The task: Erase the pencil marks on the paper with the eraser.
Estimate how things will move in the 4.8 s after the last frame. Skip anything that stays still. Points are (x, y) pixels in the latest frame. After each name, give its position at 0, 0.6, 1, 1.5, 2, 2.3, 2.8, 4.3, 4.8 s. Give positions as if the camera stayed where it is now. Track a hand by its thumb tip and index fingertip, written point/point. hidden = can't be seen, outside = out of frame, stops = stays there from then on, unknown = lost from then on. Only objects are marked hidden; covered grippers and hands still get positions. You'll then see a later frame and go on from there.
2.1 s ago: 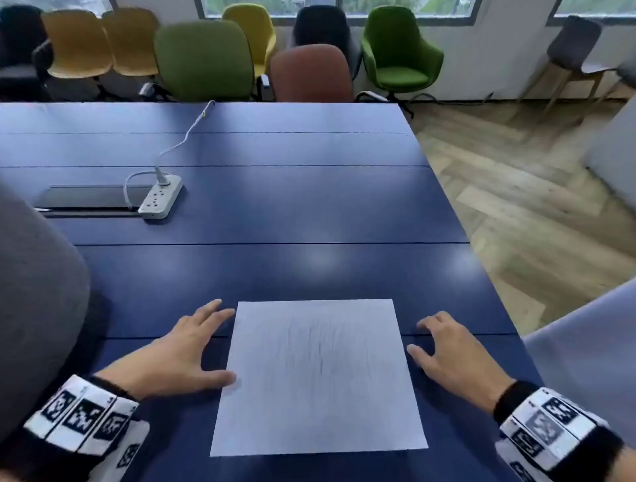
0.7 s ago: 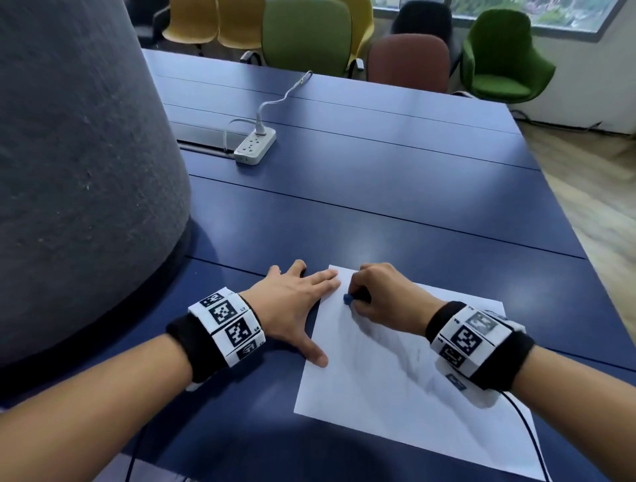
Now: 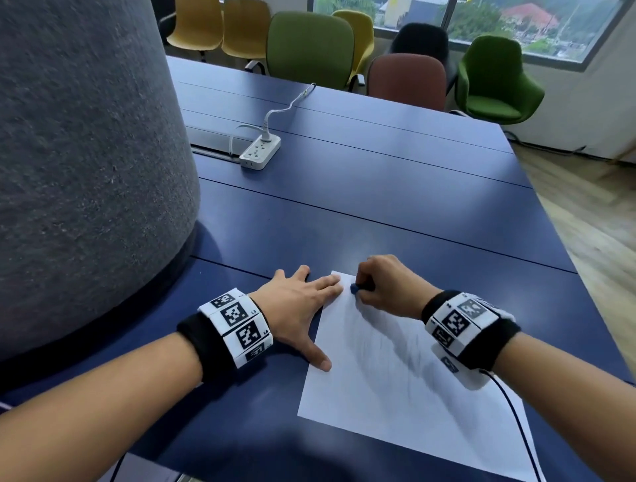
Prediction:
small blue eraser: (355, 288) (350, 316) (351, 307) (347, 344) (345, 334) (342, 353) (345, 351) (342, 404) (353, 329)
left hand: (328, 371)/(342, 287) (323, 388)/(341, 296) (323, 389)/(341, 296) (324, 394)/(342, 298) (324, 395)/(346, 300) (321, 398)/(343, 300) stops
right hand: (357, 288)/(364, 290) (355, 316)/(360, 316) (353, 308)/(364, 308) (353, 346)/(360, 344) (349, 337)/(352, 334) (346, 356)/(353, 352) (348, 355)/(354, 355) (351, 405)/(348, 400) (360, 334)/(363, 333)

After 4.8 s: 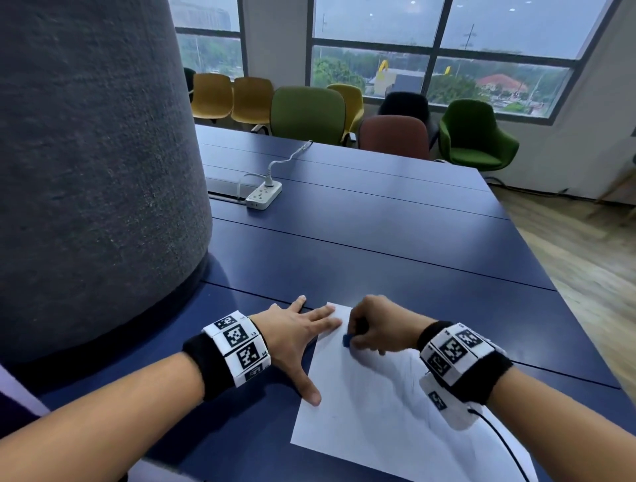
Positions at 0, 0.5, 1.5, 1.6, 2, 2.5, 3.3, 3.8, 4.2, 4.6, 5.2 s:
small blue eraser: (347, 340) (336, 344) (344, 338) (347, 335) (351, 324) (351, 339) (347, 332) (345, 370) (340, 358) (340, 382) (339, 348)
right hand: (354, 344)/(357, 344) (343, 349)/(342, 345) (350, 343)/(353, 339) (352, 338)/(356, 333) (354, 329)/(358, 326) (356, 340)/(360, 338) (349, 335)/(356, 334) (353, 370)/(353, 366) (347, 364)/(349, 362) (347, 386)/(348, 383) (348, 347)/(350, 345)

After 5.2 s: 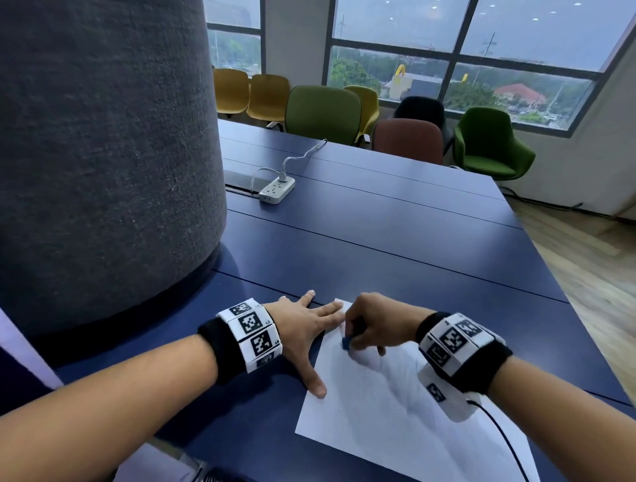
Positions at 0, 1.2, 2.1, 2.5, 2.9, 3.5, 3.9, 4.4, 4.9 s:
small blue eraser: (346, 343) (358, 343) (361, 335) (359, 349) (355, 341) (350, 387) (346, 379) (349, 335) (340, 349)
right hand: (354, 343)/(356, 341) (366, 345)/(366, 344) (368, 339)/(371, 338) (368, 352)/(367, 349) (363, 344)/(363, 342) (358, 386)/(357, 383) (353, 381)/(354, 378) (355, 340)/(358, 339) (347, 350)/(348, 346)

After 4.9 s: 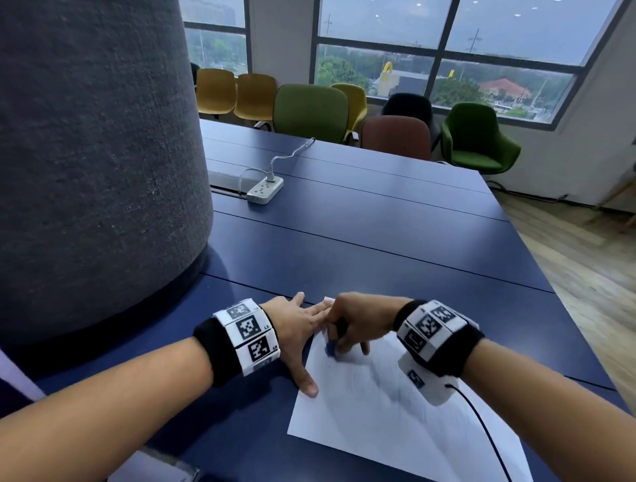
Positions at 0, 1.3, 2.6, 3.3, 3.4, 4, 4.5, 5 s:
small blue eraser: (331, 348) (326, 373) (341, 345) (346, 353) (348, 329) (350, 335) (346, 347) (344, 352)
right hand: (339, 348)/(339, 344) (333, 371)/(338, 369) (348, 348)/(351, 346) (354, 354)/(354, 349) (355, 334)/(359, 332) (358, 338)/(361, 336) (353, 351)/(355, 347) (351, 358)/(354, 354)

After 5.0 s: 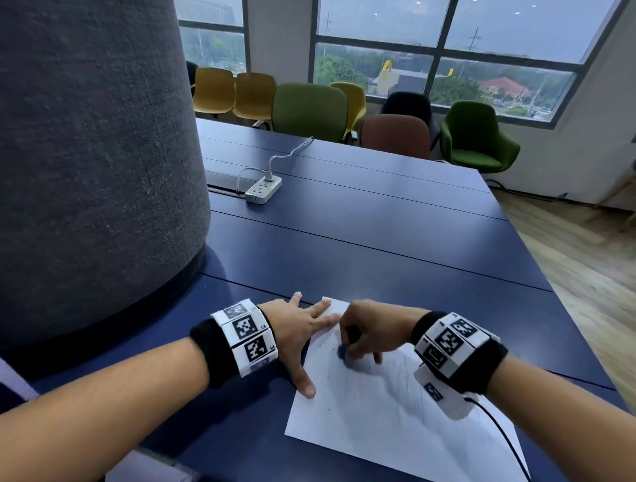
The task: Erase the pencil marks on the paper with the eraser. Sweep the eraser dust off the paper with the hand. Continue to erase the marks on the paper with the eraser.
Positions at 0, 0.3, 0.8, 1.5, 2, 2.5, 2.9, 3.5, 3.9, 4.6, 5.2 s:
small blue eraser: (342, 352) (344, 371) (341, 386) (382, 373) (396, 388) (401, 391) (402, 389) (402, 388) (405, 391) (402, 380) (363, 343)
left hand: (308, 397)/(342, 312) (310, 397)/(341, 312) (309, 396)/(339, 310) (305, 411)/(334, 312) (332, 402)/(340, 324) (333, 451)/(334, 365) (357, 468)/(370, 386) (344, 416)/(343, 337) (362, 399)/(356, 332) (320, 393)/(347, 328) (317, 393)/(353, 322)
right hand: (350, 358)/(352, 354) (350, 376)/(355, 373) (350, 387)/(352, 382) (384, 380)/(383, 376) (392, 391)/(403, 392) (394, 394)/(403, 391) (396, 393)/(403, 389) (397, 394)/(410, 394) (402, 396)/(413, 395) (399, 384)/(412, 384) (364, 344)/(371, 343)

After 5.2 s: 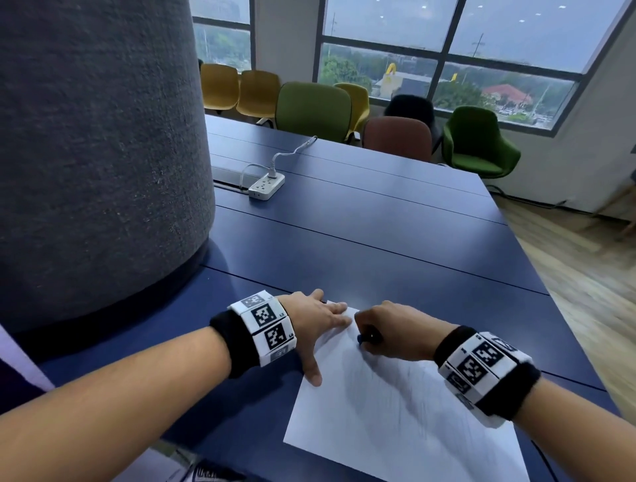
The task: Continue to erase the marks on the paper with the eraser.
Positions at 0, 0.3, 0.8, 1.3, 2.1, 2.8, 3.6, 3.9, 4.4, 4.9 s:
small blue eraser: (362, 338) (356, 348) (355, 343) (352, 370) (357, 334) (359, 336) (349, 393) (349, 399) (354, 376) (361, 389)
right hand: (363, 339)/(370, 338) (358, 346)/(364, 346) (354, 345)/(361, 344) (352, 369)/(369, 371) (357, 335)/(381, 348) (361, 336)/(385, 350) (352, 392)/(373, 401) (351, 394)/(372, 400) (356, 374)/(384, 385) (361, 382)/(387, 389)

